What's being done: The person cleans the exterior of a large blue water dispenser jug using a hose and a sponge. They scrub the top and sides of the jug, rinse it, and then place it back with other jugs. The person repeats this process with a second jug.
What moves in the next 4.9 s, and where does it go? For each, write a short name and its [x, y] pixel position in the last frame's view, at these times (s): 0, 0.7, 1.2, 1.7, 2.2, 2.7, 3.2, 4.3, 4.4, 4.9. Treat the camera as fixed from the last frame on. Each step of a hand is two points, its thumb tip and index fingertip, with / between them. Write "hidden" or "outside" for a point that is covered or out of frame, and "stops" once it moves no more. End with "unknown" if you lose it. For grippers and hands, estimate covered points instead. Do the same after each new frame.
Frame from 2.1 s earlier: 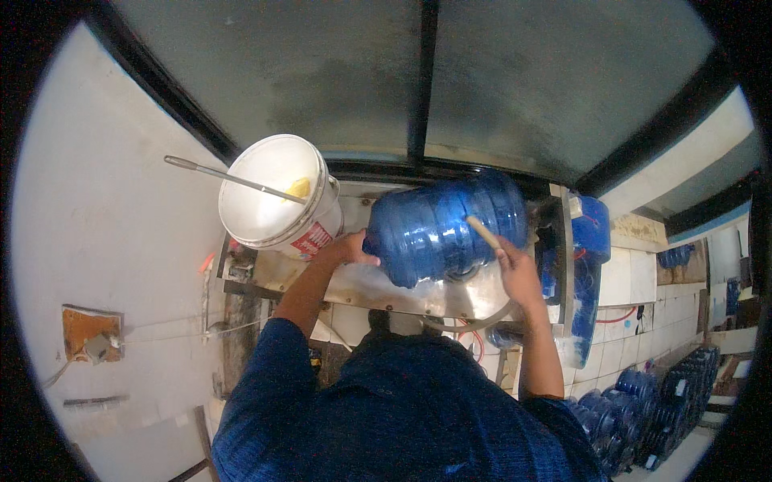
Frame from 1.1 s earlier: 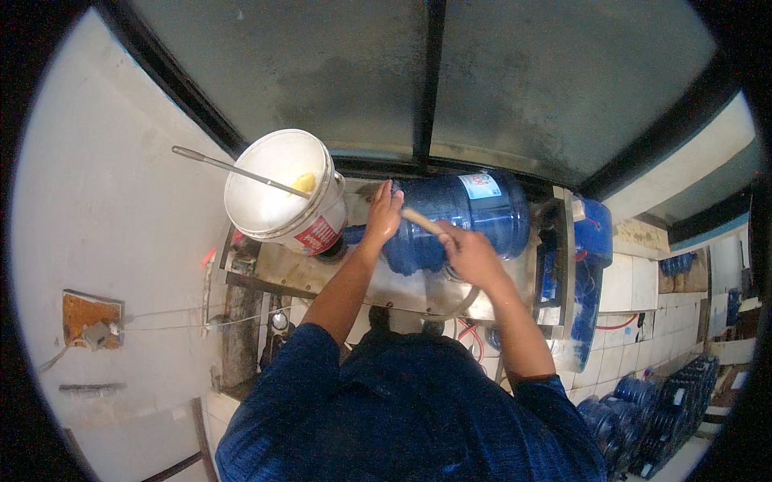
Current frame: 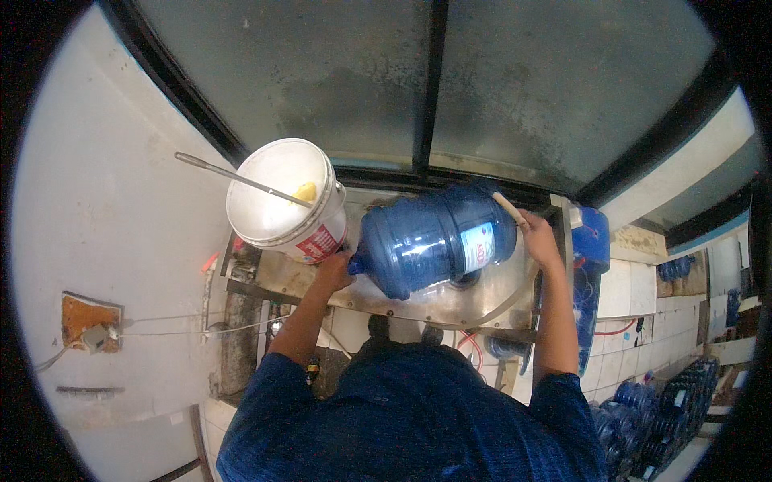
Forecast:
large blue water jug: [437, 241] [427, 231] [433, 213] stops
beige water hose: [516, 217] [519, 248] [484, 193] [518, 236] [518, 259] [535, 261] [557, 260] [533, 266] [528, 266] [530, 255]
left hand: [354, 282]/[354, 255] [446, 233]/[430, 198] [471, 151]/[442, 132] [375, 224]/[376, 215] [486, 318]/[481, 311] [542, 239]/[543, 260] [491, 269]/[491, 274] [414, 289]/[422, 293] [405, 293]/[414, 295] [281, 267]/[287, 263]
right hand: [524, 222]/[521, 214] [536, 268]/[529, 249] [506, 218]/[499, 196] [526, 252]/[523, 238] [528, 240]/[521, 236] [501, 350]/[509, 335] [552, 325]/[565, 303] [531, 235]/[532, 232] [525, 231]/[527, 230] [546, 228]/[552, 221]

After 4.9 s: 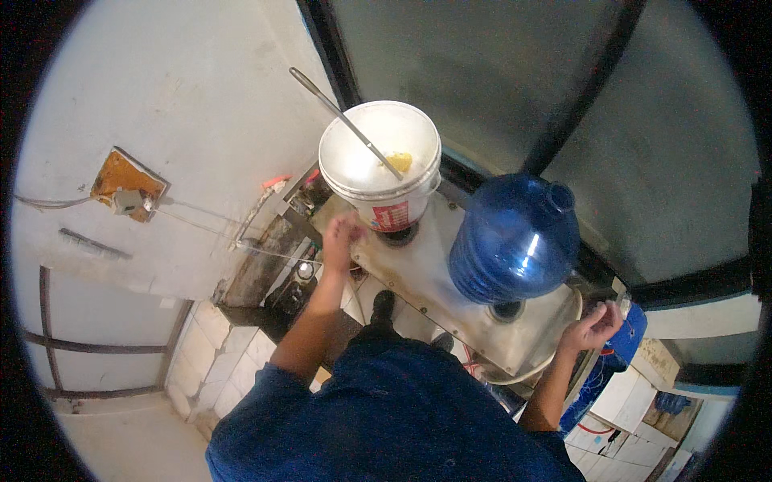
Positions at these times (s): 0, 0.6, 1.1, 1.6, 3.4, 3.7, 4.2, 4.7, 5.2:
yellow sponge: [398, 163] hidden hidden [396, 168] [560, 225] [553, 234] [569, 205] [566, 214] [550, 247]
white plastic bucket with red label: [381, 163] [397, 161] [397, 161] [391, 161] [383, 157] stops
left hand: [350, 219]/[356, 219] [354, 131]/[343, 125] [349, 135]/[341, 129] [337, 128]/[334, 124] [550, 241]/[543, 185] [567, 222]/[574, 199] [557, 205]/[548, 163] [570, 194]/[572, 179] [567, 212]/[564, 190]
right hand: [601, 306]/[609, 302] [377, 167]/[380, 164] [381, 194]/[384, 189] [384, 162]/[389, 166] [571, 204]/[567, 198] [560, 223]/[573, 210] [577, 188]/[560, 181] [567, 203]/[576, 201] [538, 258]/[562, 239]

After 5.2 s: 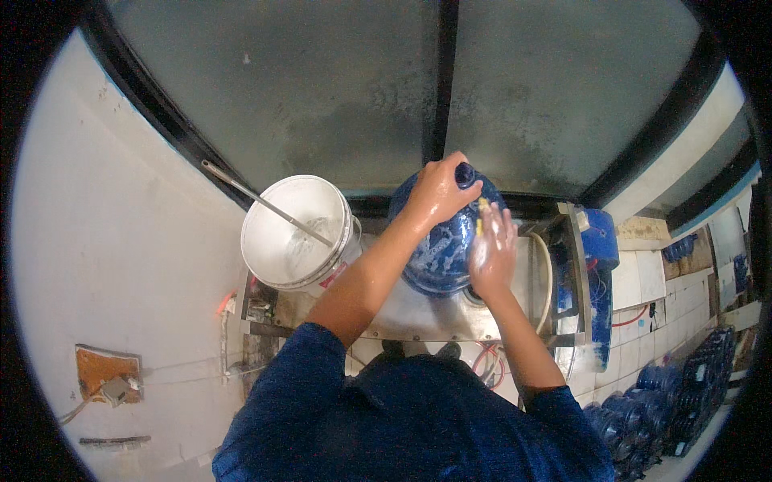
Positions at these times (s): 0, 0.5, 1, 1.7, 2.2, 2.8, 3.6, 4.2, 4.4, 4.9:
large blue water jug: [444, 231] [456, 228] [445, 233] [443, 233] [439, 234] [444, 233] [440, 236] [417, 227] [421, 227] [424, 229]
yellow sponge: [482, 223] [414, 166] [509, 230] [493, 204] [473, 210] [457, 195] [460, 184] [422, 196] [429, 183] [421, 169]
left hand: [479, 187]/[465, 170] [484, 185]/[462, 162] [483, 193]/[464, 169] [471, 205]/[449, 177] [463, 210]/[425, 179] [433, 190]/[424, 153] [464, 182]/[459, 159] [377, 159]/[383, 132] [386, 161]/[410, 139] [363, 179]/[378, 141]
right hand: [478, 240]/[488, 211] [389, 195]/[397, 182] [501, 230]/[507, 207] [490, 202]/[487, 181] [472, 213]/[464, 194] [461, 170]/[444, 166] [452, 187]/[451, 172] [430, 172]/[421, 163] [434, 154]/[420, 155] [411, 153]/[405, 174]

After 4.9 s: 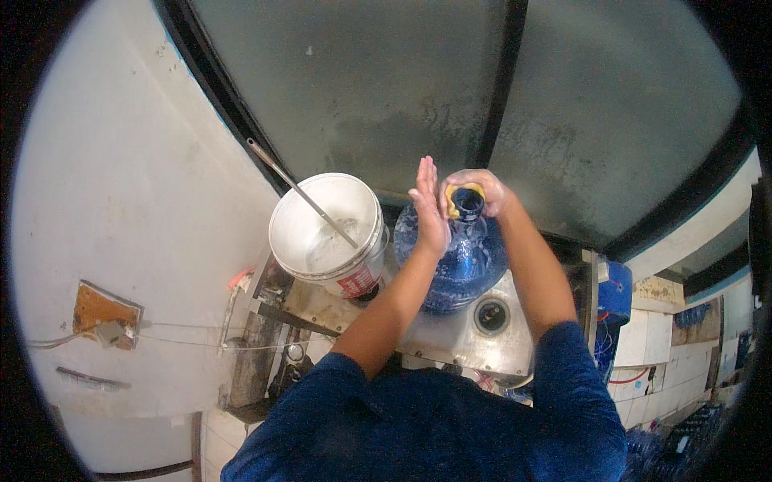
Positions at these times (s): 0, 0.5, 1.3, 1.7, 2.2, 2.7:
large blue water jug: [451, 251] [451, 247] [450, 249] [449, 246] [454, 246] [473, 256]
yellow sponge: [461, 193] [473, 210] [484, 245] [488, 225] [480, 196] [503, 209]
left hand: [405, 191]/[425, 157] [398, 192]/[419, 160] [482, 206]/[474, 189] [478, 200]/[469, 186] [475, 196]/[464, 180] [488, 229]/[487, 212]
right hand: [454, 176]/[445, 195] [474, 208]/[481, 189] [475, 250]/[478, 227] [482, 223]/[485, 200] [465, 197]/[461, 184] [496, 202]/[491, 193]

